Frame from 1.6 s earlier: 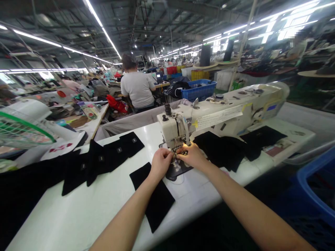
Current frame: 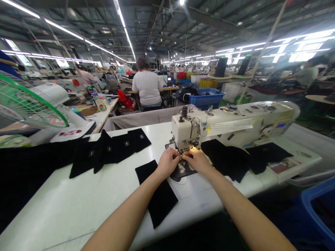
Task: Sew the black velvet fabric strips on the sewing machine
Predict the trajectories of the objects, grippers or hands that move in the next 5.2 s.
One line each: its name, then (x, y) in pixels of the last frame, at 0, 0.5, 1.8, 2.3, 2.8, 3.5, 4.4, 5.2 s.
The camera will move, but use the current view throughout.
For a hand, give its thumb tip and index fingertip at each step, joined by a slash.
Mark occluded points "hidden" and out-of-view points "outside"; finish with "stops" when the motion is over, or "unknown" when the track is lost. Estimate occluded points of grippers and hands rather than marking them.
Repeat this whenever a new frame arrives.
left hand: (178, 157)/(179, 162) (173, 154)/(171, 162) (175, 155)/(177, 160) stops

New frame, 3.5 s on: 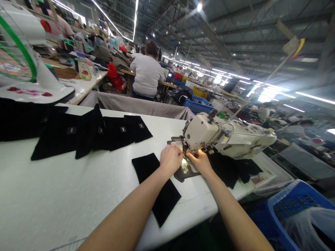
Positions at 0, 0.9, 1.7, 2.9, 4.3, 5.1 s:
left hand: (180, 153)/(180, 159) (181, 153)/(181, 159) (181, 153)/(180, 159) (186, 155)/(182, 159) (211, 169)/(205, 171) (207, 166)/(205, 168)
right hand: (187, 153)/(190, 157) (188, 155)/(188, 157) (188, 154)/(188, 157) (199, 161)/(198, 163) (209, 166)/(205, 168) (210, 165)/(204, 168)

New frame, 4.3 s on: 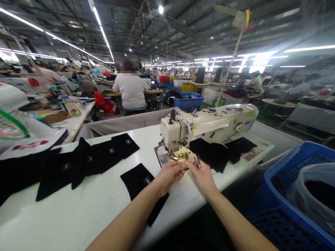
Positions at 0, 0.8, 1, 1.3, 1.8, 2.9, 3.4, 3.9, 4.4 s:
left hand: (188, 164)/(185, 167) (186, 162)/(184, 164) (186, 163)/(184, 165) (176, 162)/(176, 165) (166, 157)/(168, 160) stops
right hand: (185, 162)/(186, 164) (185, 161)/(186, 164) (189, 159)/(188, 164) (191, 164)/(192, 163) (179, 155)/(178, 156) (174, 154)/(177, 156) stops

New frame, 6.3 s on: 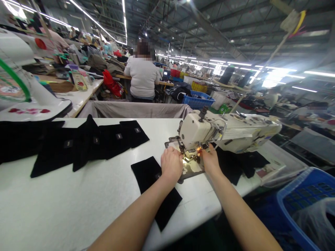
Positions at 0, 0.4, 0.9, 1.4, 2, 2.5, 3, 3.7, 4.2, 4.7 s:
black velvet fabric piece: (153, 183) (153, 183) (157, 193) (169, 198) (171, 198) (171, 198) (171, 198) (173, 196) (188, 193) (190, 197)
left hand: (180, 155)/(180, 158) (181, 155)/(181, 158) (166, 171)/(168, 166) (180, 179)/(179, 171) (179, 157)/(181, 156) (181, 157)/(183, 156) (183, 155)/(182, 154) (168, 163)/(167, 162) (188, 161)/(181, 158) (186, 162)/(186, 163)
right hand: (200, 146)/(201, 148) (237, 158)/(238, 161) (253, 163)/(252, 165) (247, 160)/(244, 158) (188, 154)/(186, 156) (238, 154)/(234, 152) (213, 176)/(208, 175) (205, 200)/(199, 198) (204, 200)/(198, 191) (212, 215)/(209, 217)

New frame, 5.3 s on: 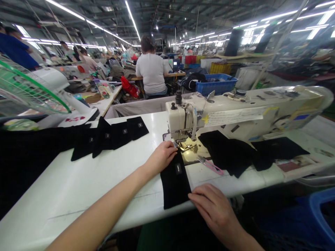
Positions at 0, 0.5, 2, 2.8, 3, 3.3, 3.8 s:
pink thread snips: (211, 166) (211, 166) (211, 166) (207, 157) (205, 155) (200, 151) (189, 148)
left hand: (176, 153)/(178, 153) (176, 151)/(179, 151) (175, 150)/(178, 149) (183, 155)/(182, 160) (189, 169)/(189, 174) (203, 185)/(204, 190) (181, 159)/(181, 163)
right hand: (198, 200)/(189, 198) (196, 197)/(189, 195) (195, 193)/(189, 194) (211, 160)/(208, 162) (210, 159)/(208, 159) (204, 153)/(201, 149) (189, 152)/(186, 147)

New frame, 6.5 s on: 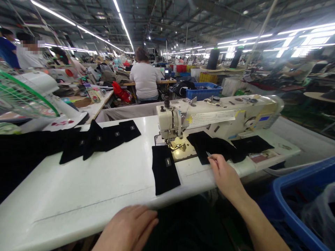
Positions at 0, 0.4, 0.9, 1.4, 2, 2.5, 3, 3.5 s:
black velvet fabric piece: (165, 169) (165, 166) (165, 164) (164, 163) (163, 162) (164, 159) (162, 154) (161, 147)
pink thread snips: (211, 158) (196, 173) (187, 195) (186, 201) (184, 197) (183, 190) (181, 181) (177, 171)
left hand: (152, 222)/(156, 222) (172, 187)/(174, 184) (171, 190)/(178, 181) (167, 198)/(178, 187) (164, 195)/(177, 184) (165, 188)/(177, 180) (164, 179)/(174, 173) (164, 169)/(171, 165)
right hand: (212, 160)/(210, 160) (194, 170)/(189, 169) (185, 185)/(179, 183) (185, 191)/(177, 189) (182, 187)/(175, 187) (182, 184)/(176, 183) (180, 175)/(174, 174) (178, 167)/(172, 166)

